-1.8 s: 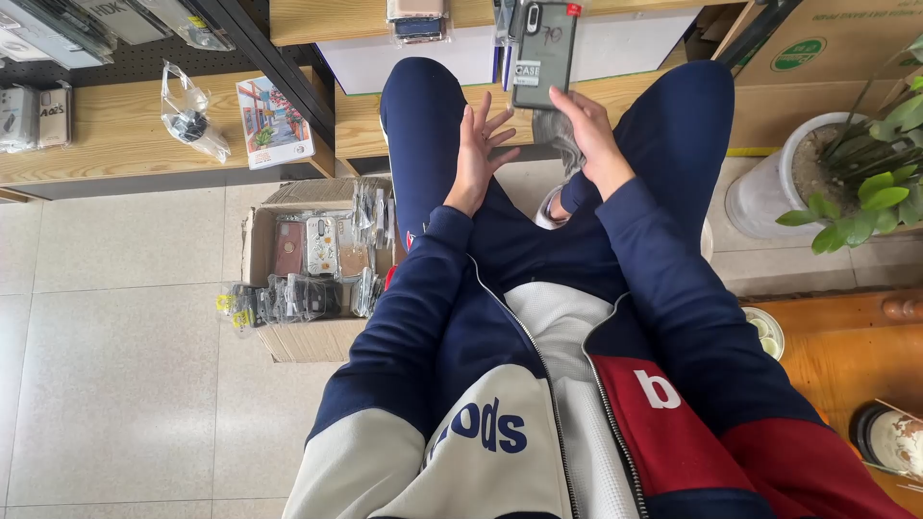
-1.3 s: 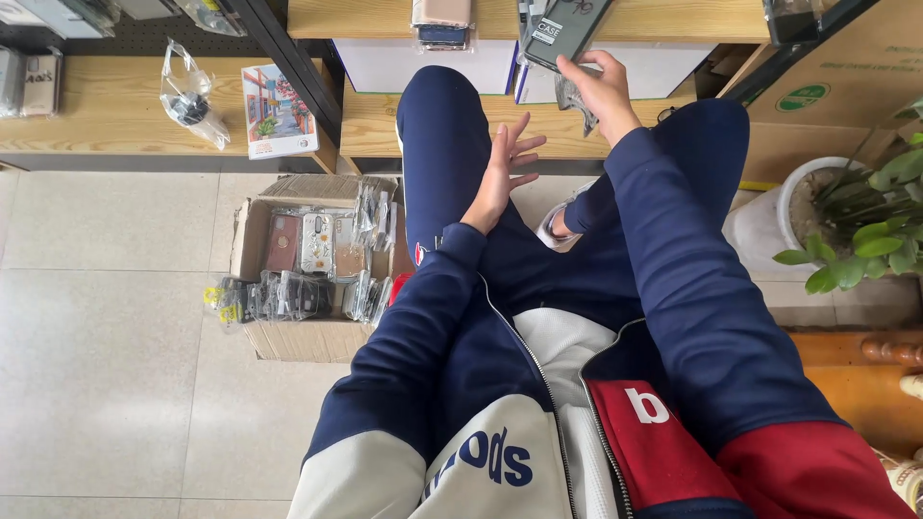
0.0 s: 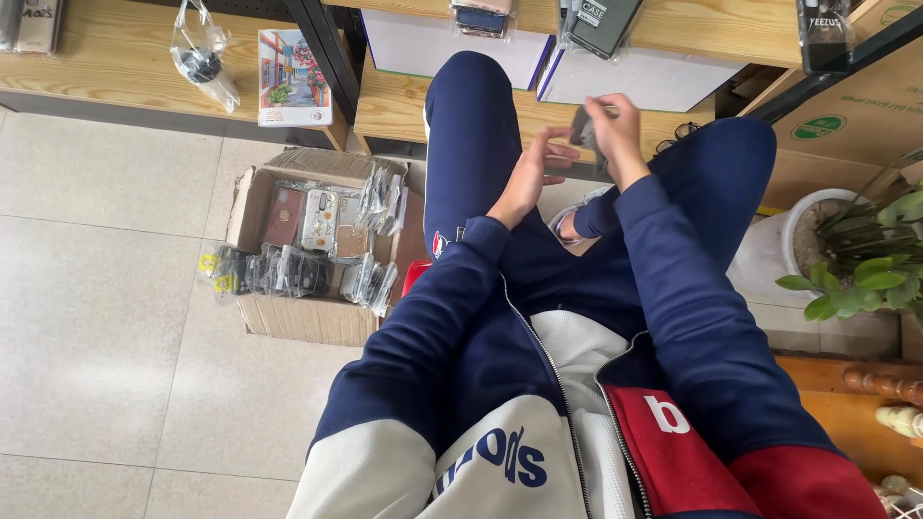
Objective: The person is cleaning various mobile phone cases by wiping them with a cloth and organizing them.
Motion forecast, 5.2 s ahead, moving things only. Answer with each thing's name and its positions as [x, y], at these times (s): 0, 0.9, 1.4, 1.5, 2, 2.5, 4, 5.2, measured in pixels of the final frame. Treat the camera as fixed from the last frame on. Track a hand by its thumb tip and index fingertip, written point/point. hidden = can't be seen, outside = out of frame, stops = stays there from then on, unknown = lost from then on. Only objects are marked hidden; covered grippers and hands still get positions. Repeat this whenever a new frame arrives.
gray cleaning cloth: [586, 130] [516, 57] [515, 40] [516, 31] [522, 16] [601, 107] [587, 157] [620, 148]
pale pink phone case in plastic sleeve: [483, 4] outside outside outside outside [565, 17] [567, 141] [577, 168]
left hand: [543, 131]/[577, 135] [587, 203]/[581, 203] [588, 203]/[585, 204] [592, 203]/[586, 204] [598, 197]/[597, 197] [568, 151]/[572, 155] [571, 121]/[565, 128] [584, 155]/[568, 170]
right hand: [587, 98]/[589, 102] [508, 0]/[526, 17] outside/[516, 4] outside/[519, 0] outside [619, 46]/[601, 50] [568, 167]/[573, 153] [605, 140]/[608, 128]

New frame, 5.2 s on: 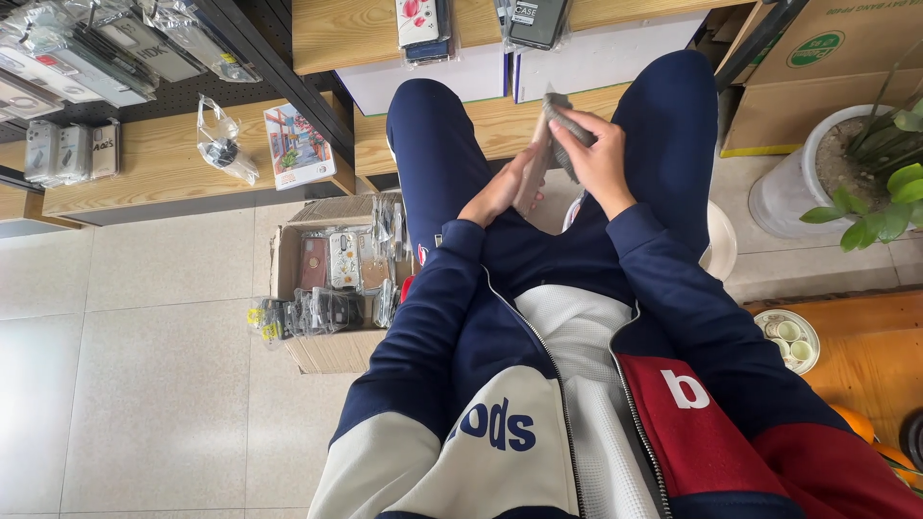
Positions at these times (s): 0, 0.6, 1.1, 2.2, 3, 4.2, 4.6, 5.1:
gray cleaning cloth: [565, 127] [551, 135] [557, 134] [569, 127] [555, 132] [538, 147] [578, 119] [553, 131]
pale pink phone case in plastic sleeve: [537, 156] [526, 143] [526, 142] [531, 142] [530, 161] [506, 132] [536, 153] [527, 144]
left hand: [537, 142]/[538, 160] [514, 121]/[522, 128] [511, 122]/[523, 129] [516, 124]/[541, 136] [546, 129]/[543, 142] [489, 128]/[513, 133] [527, 142]/[547, 161] [524, 134]/[532, 143]
right hand: [549, 123]/[548, 111] [532, 144]/[532, 129] [537, 136]/[537, 122] [554, 122]/[556, 113] [537, 136]/[536, 125] [528, 159]/[524, 141] [566, 116]/[567, 102] [534, 134]/[534, 121]

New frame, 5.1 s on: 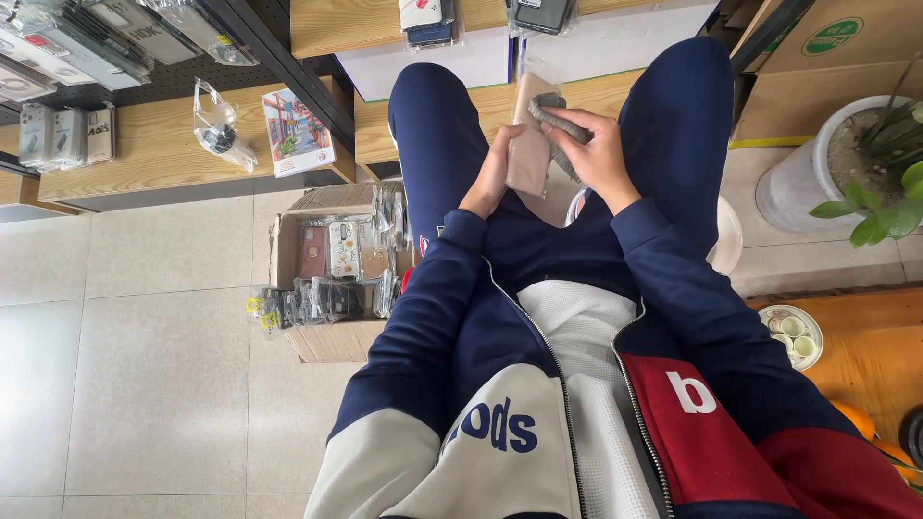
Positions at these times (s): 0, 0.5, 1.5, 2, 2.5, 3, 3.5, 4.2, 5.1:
gray cleaning cloth: [558, 121] [579, 112] [571, 116] [577, 112] [557, 125] [539, 144] [551, 133] [576, 115] [571, 118]
left hand: [529, 124]/[536, 133] [533, 121]/[547, 133] [512, 122]/[545, 131] [537, 130]/[547, 143] [512, 114]/[542, 131] [503, 119]/[535, 134] [515, 120]/[543, 141] [531, 126]/[552, 137] [503, 118]/[527, 124]
right hand: [539, 124]/[538, 110] [562, 109]/[561, 97] [556, 115]/[558, 101] [560, 111]/[559, 100] [541, 129]/[538, 116] [527, 156]/[522, 142] [534, 136]/[535, 122] [561, 114]/[561, 103] [555, 121]/[556, 109]

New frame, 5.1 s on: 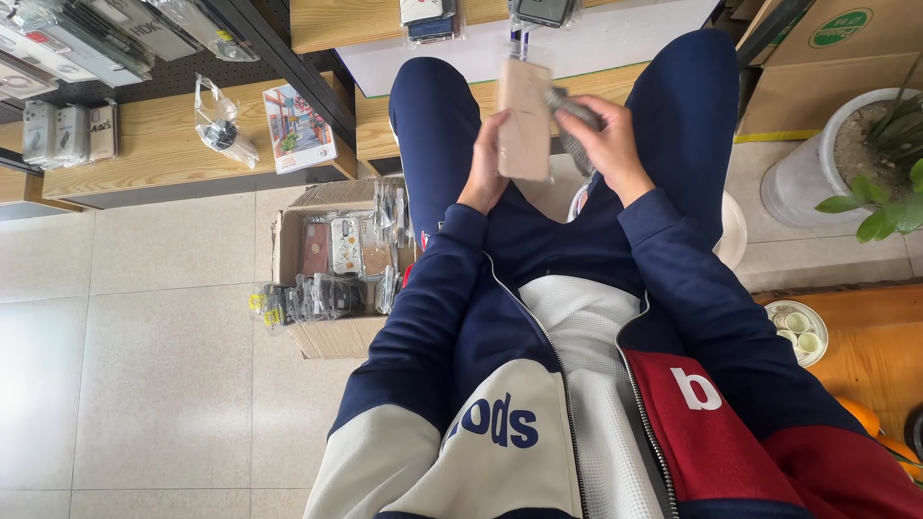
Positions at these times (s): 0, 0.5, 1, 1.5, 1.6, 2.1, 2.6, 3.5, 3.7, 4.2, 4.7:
gray cleaning cloth: [573, 112] [589, 101] [581, 108] [589, 102] [581, 110] [572, 113] [560, 116] [541, 134] [540, 139] [549, 126] [579, 103]
pale pink phone case in plastic sleeve: [525, 120] [542, 136] [537, 134] [517, 122] [517, 120] [533, 130] [544, 153] [533, 141] [532, 140] [523, 127] [536, 131]
left hand: [504, 112]/[528, 119] [533, 125]/[559, 134] [525, 116]/[548, 108] [526, 118]/[518, 112] [528, 104]/[522, 109] [544, 117]/[544, 124] [568, 146]/[564, 148] [494, 101]/[546, 114] [489, 100]/[536, 110] [502, 92]/[531, 92] [543, 126]/[540, 117]
right hand: [557, 116]/[558, 103] [576, 97]/[579, 86] [568, 101]/[568, 91] [578, 92]/[578, 86] [561, 100]/[562, 90] [556, 113]/[557, 102] [544, 122]/[541, 110] [529, 145]/[524, 132] [528, 153]/[521, 141] [535, 134]/[531, 120] [564, 103]/[563, 90]

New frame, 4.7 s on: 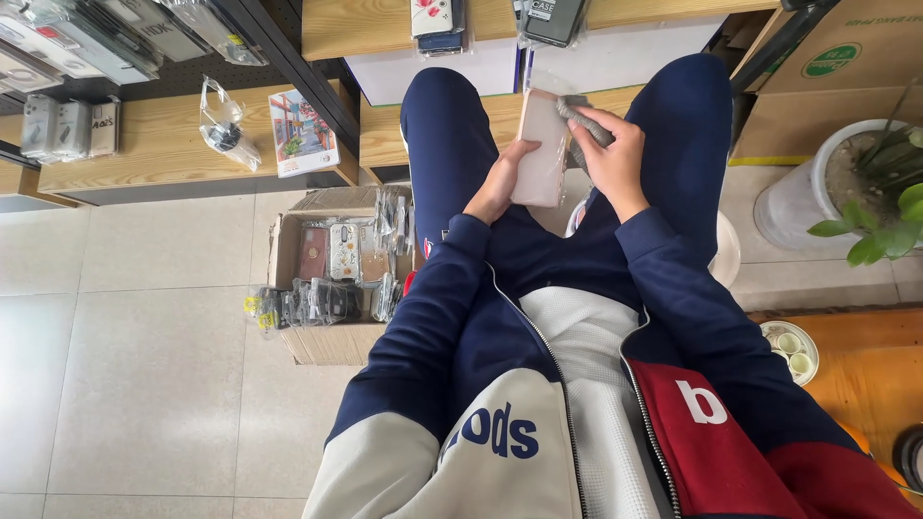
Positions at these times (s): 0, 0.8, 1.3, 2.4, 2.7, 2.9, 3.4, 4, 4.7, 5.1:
gray cleaning cloth: [584, 123] [580, 129] [548, 149] [568, 146] [538, 164] [542, 161] [573, 62] [543, 99] stops
pale pink phone case in plastic sleeve: [541, 147] [548, 171] [542, 159] [514, 131] [522, 105] [527, 98] outside outside stops
left hand: [547, 143]/[544, 134] [534, 133]/[561, 149] [502, 118]/[548, 129] [497, 110]/[514, 111] [511, 104]/[477, 77] [515, 92]/[511, 80] [496, 98]/[503, 88] [500, 112]/[515, 99] [510, 116]/[524, 105] [513, 116]/[528, 105]
right hand: [569, 121]/[569, 110] [565, 125]/[563, 115] [537, 161]/[532, 146] [545, 136]/[554, 113] [508, 183]/[532, 144] [526, 173]/[538, 138] [576, 4]/[575, 10] [541, 39]/[544, 72] [528, 45]/[530, 65] [536, 38]/[536, 66]

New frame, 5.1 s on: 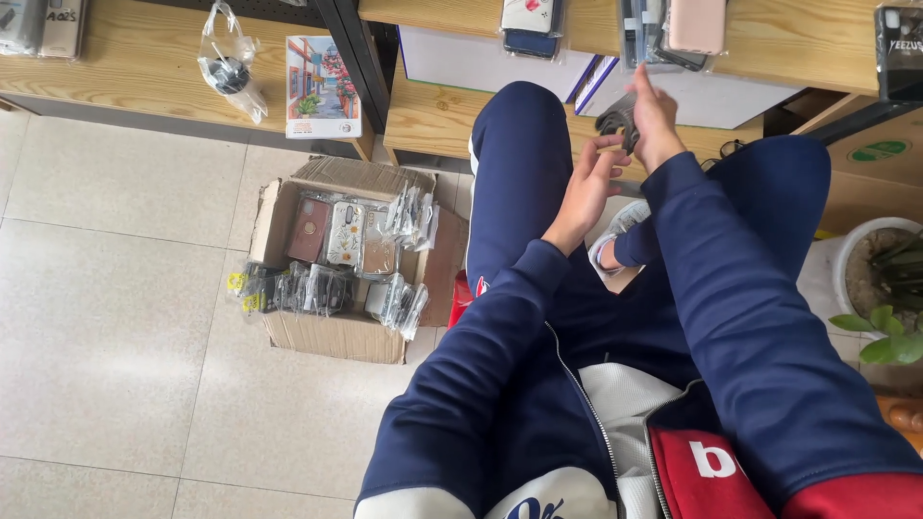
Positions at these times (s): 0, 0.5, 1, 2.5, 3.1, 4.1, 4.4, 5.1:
gray cleaning cloth: [619, 124] [573, 85] [565, 73] [664, 182] [670, 181] [704, 183] [662, 192] [690, 187]
white phone case with red flowers: [528, 12] [529, 3] [535, 6] [642, 165] [645, 171] [663, 210] [656, 192] [658, 184]
left hand: [613, 156]/[625, 142] [614, 160]/[621, 165] [622, 159]/[623, 173] [645, 179]/[622, 148] [632, 170]/[625, 156] [637, 175]/[655, 186] [623, 174]/[638, 180] [645, 174]/[637, 171]
right hand: [640, 61]/[626, 90] [551, 25]/[568, 45] [567, 19]/[565, 34] [658, 189]/[659, 175] [658, 194]/[659, 178] [690, 184]/[695, 165] [655, 202]/[652, 187] [678, 190]/[677, 173]

